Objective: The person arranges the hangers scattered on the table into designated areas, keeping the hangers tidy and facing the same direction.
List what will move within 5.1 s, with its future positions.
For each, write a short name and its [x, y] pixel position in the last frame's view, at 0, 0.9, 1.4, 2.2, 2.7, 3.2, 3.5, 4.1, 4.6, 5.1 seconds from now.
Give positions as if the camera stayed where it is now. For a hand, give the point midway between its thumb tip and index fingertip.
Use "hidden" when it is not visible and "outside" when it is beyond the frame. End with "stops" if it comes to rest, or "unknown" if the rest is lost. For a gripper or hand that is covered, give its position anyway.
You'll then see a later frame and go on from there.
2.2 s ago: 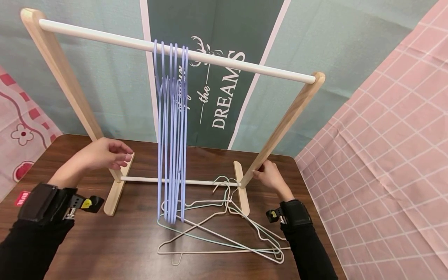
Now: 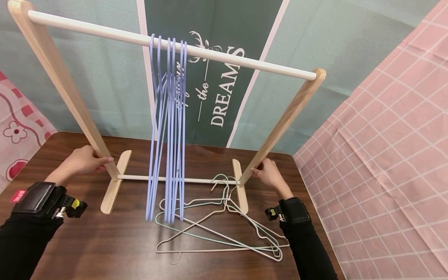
right hand: [258, 169] [258, 168] [257, 169] [256, 178] [252, 189] [248, 196] [244, 199] [238, 206] stops

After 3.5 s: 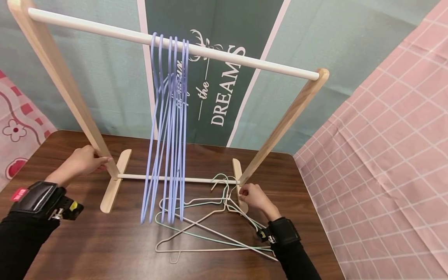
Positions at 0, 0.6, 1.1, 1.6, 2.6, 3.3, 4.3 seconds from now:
right hand: [244, 199] [239, 206] [240, 206] [240, 205] [238, 203] stops

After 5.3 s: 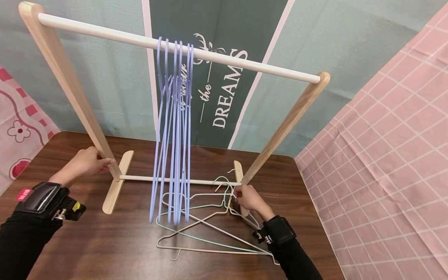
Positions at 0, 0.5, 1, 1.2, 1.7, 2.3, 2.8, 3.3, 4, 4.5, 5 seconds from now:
white wire hanger: [223, 218] [223, 218] [223, 220] [223, 220] [222, 221] [223, 220] [225, 213] [226, 204] [224, 193] [221, 179] [215, 168]
right hand: [242, 201] [242, 202] [241, 204] [241, 205] [241, 209] [240, 216] [242, 212] [242, 205] [232, 184] [228, 167] [224, 155]

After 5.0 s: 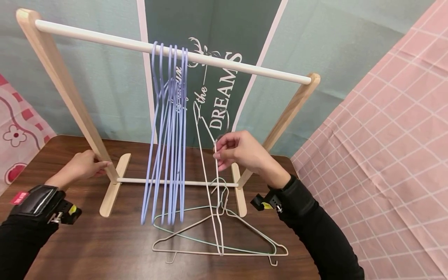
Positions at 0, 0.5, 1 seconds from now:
white wire hanger: [211, 168] [209, 154] hidden
right hand: [219, 155] [217, 136] unknown

